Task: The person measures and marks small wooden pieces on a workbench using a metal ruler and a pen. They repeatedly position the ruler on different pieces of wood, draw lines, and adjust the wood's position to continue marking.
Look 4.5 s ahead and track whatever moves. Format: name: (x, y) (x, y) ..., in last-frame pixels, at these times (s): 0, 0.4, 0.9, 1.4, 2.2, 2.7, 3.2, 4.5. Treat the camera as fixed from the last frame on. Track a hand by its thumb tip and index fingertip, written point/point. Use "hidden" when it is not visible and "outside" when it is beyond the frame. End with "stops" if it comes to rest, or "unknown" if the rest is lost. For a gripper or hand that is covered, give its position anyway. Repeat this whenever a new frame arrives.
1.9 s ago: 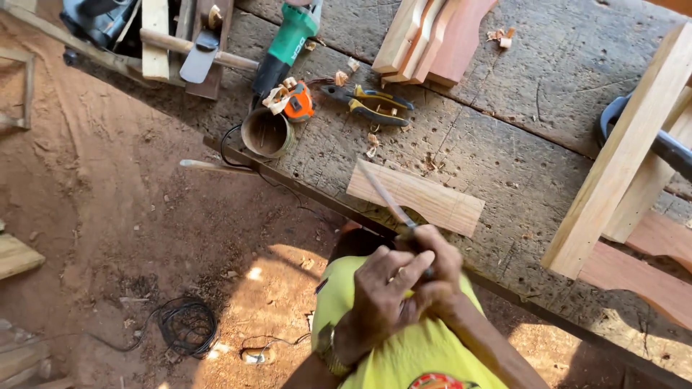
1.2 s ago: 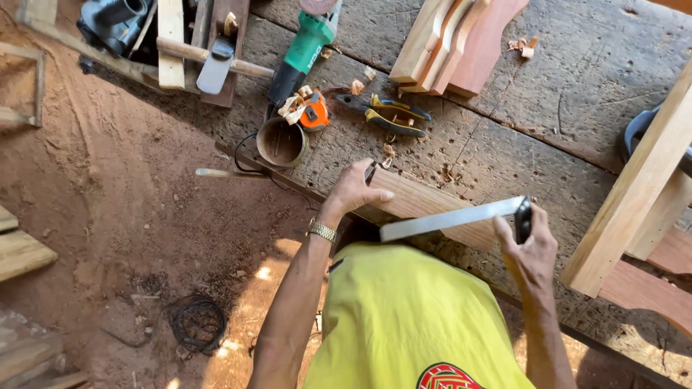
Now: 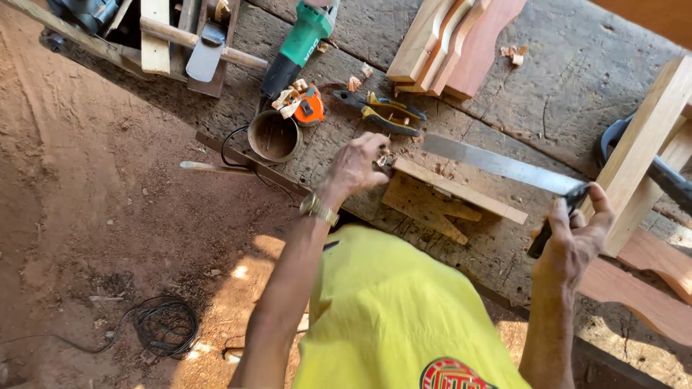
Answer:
metal try square with black handle: (519, 173) (386, 181) (342, 153) (392, 147) (403, 149) stops
pen with black end: (383, 161) (391, 199) (338, 209) (507, 241) (466, 204) (465, 203) (469, 207) (454, 196)
left hand: (382, 175)/(383, 145) (400, 195)/(421, 174) (315, 134)/(345, 140) (409, 158)/(409, 144) (418, 161)/(407, 146) stops
right hand: (555, 206)/(599, 189) (421, 219)/(423, 215) (344, 206)/(348, 205) (502, 239)/(484, 235) (456, 179)/(460, 176) (452, 178)/(460, 178) (458, 179)/(456, 182) (444, 175)/(447, 183)

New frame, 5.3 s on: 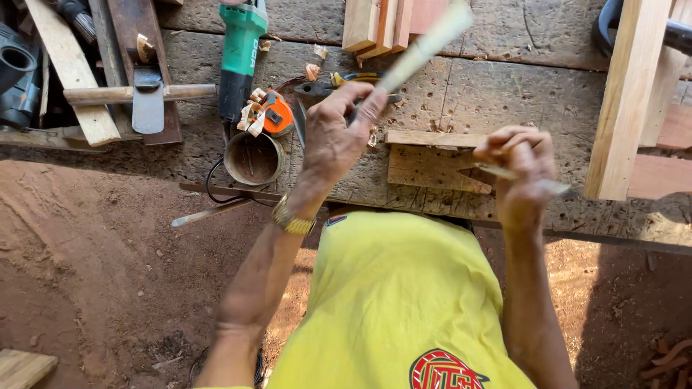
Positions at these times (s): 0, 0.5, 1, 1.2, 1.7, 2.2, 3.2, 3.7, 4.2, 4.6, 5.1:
metal try square with black handle: (381, 89) (381, 199) (347, 238) (409, 217) (412, 165) (412, 164) (415, 175) (413, 179) (411, 192) (468, 201) (424, 198)
pen with black end: (521, 178) (428, 247) (393, 288) (335, 231) (392, 176) (391, 177) (391, 181) (390, 179) (366, 173) (372, 147) (367, 178)
small pale wooden board with curved edge: (461, 140) (461, 140) (461, 140) (461, 140) (461, 140) (461, 140) (461, 140) (461, 140) (461, 140) (455, 151) (442, 180)
left hand: (382, 95)/(379, 98) (337, 165)/(362, 166) (390, 291)/(381, 284) (359, 228)/(350, 230) (407, 167)/(407, 163) (408, 166)/(407, 162) (399, 175)/(398, 163) (397, 169)/(398, 160) (373, 163)/(379, 166) (408, 154)/(397, 139) (395, 170)/(372, 164)
right hand: (504, 145)/(498, 148) (413, 219)/(407, 205) (395, 250)/(384, 235) (442, 181)/(428, 171) (425, 145)/(410, 134) (428, 143)/(411, 135) (431, 156)/(414, 144) (429, 156)/(413, 144) (429, 155)/(411, 140) (461, 144)/(459, 128) (445, 162)/(442, 138)

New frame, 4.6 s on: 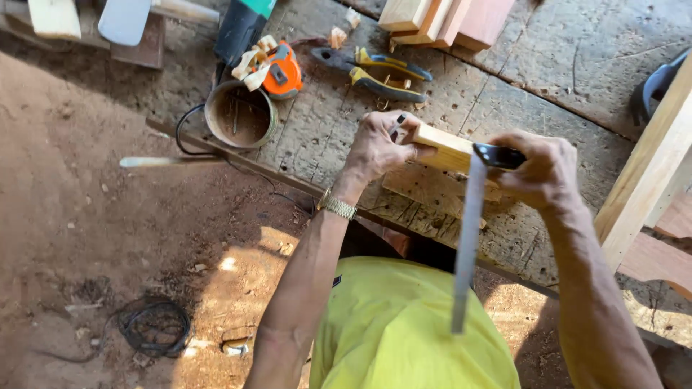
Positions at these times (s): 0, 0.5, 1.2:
metal try square with black handle: (471, 216) (431, 200) (417, 199)
pen with black end: (397, 130) (378, 160) (384, 224)
small pale wooden board with curved edge: (476, 160) (453, 179) (468, 196)
left hand: (433, 150)/(427, 130) (411, 161)/(387, 147) (414, 213)/(408, 222)
right hand: (486, 155)/(491, 138) (465, 169)/(471, 143) (437, 180)/(433, 157)

